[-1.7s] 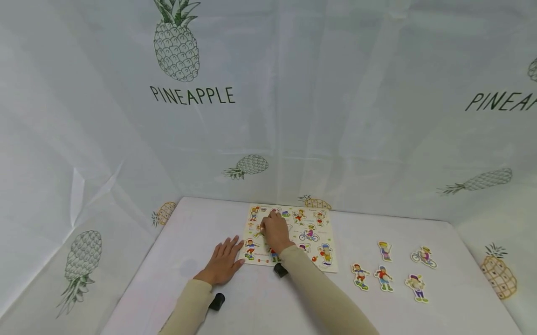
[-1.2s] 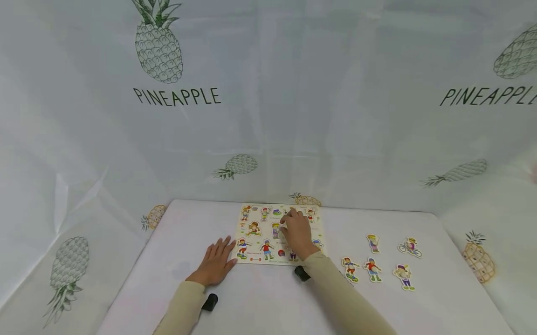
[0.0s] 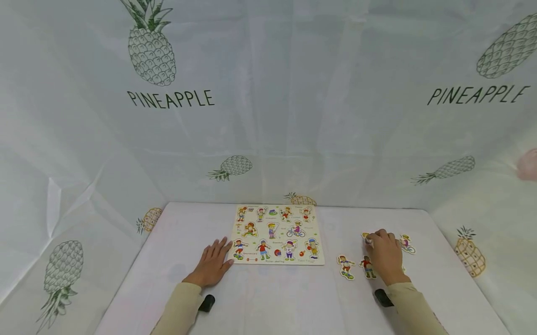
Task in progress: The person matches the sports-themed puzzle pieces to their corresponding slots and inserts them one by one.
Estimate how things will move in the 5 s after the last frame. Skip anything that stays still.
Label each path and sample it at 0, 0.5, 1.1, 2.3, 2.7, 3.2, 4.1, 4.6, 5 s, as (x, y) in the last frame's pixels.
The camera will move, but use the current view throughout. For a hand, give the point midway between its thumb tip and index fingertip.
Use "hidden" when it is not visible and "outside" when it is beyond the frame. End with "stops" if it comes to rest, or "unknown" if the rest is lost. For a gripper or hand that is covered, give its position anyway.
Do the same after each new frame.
blond child in purple shirt puzzle piece: (368, 240) (368, 240) (366, 239) (295, 229) (277, 229) (273, 230) stops
right hand: (371, 247) (375, 248) (373, 245) (298, 232) (279, 232) (275, 232) stops

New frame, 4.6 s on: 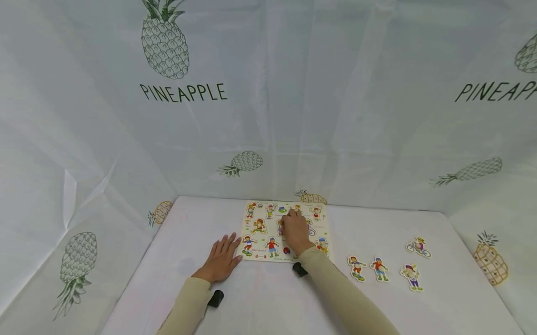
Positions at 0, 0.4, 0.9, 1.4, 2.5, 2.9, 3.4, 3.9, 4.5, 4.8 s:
bicycle rider puzzle piece: (419, 248) (419, 248) (419, 248) (419, 248) (419, 248) (420, 248) (419, 247) (408, 246) (354, 235) (330, 230)
right hand: (282, 230) (282, 230) (286, 235) (302, 236) (427, 252) (429, 254) (427, 251) (417, 247) (359, 236) (335, 231)

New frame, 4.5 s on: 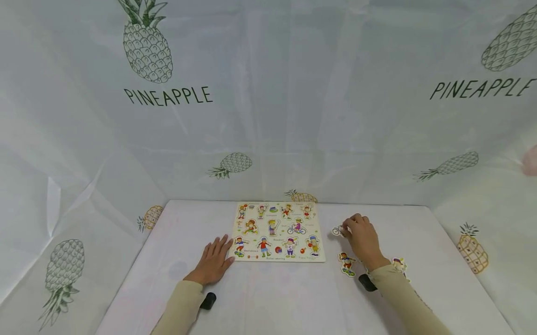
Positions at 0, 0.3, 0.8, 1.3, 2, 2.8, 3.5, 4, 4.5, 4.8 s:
bicycle rider puzzle piece: (342, 232) (320, 227) (298, 229) stops
skateboarder puzzle piece: (347, 264) (347, 264) (347, 264) (347, 264) (347, 264) (347, 264) (346, 263) (331, 260) (307, 263) (285, 259)
right hand: (348, 233) (324, 228) (301, 229) (297, 229) (309, 231) (352, 266) (349, 266) (332, 264) (307, 267) (286, 263)

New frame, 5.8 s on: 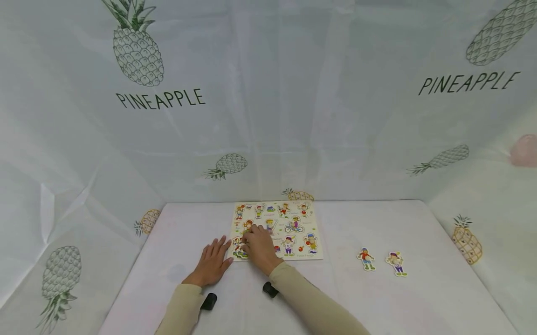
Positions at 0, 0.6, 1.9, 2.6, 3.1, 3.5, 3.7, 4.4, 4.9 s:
red-shirted roller skater puzzle piece: (367, 259) (367, 259) (367, 259) (366, 258) (366, 258) (357, 255) (351, 253) (318, 244) (301, 243)
right hand: (242, 249) (237, 249) (321, 254) (369, 264) (370, 265) (363, 260) (355, 258) (322, 250) (304, 248)

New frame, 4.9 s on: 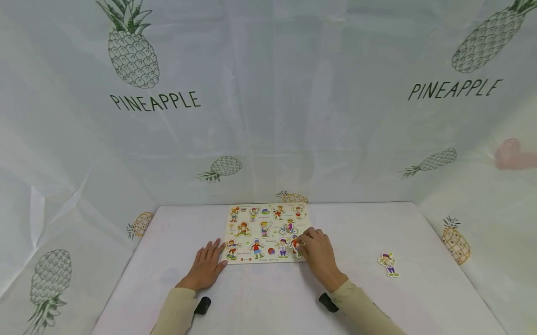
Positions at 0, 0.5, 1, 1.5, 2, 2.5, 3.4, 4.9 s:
red-shirted roller skater puzzle piece: (296, 245) (278, 246) (267, 247) (261, 246) (257, 246) stops
right hand: (299, 249) (281, 250) (269, 250) (262, 249) (258, 249) (258, 251) (256, 251) (355, 254)

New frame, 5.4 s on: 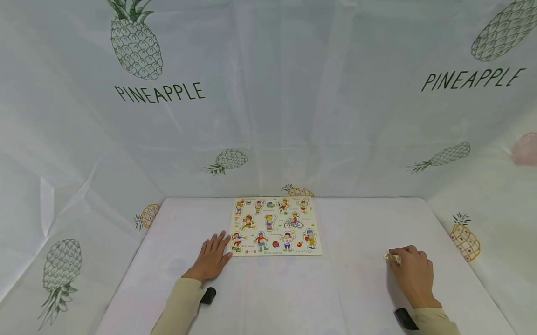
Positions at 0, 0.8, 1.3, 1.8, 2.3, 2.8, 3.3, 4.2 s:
child in purple trousers puzzle piece: (394, 260) (391, 258) (366, 251) (332, 245) (307, 245) (289, 242) stops
right hand: (396, 262) (397, 260) (370, 252) (335, 249) (309, 248) (290, 244) stops

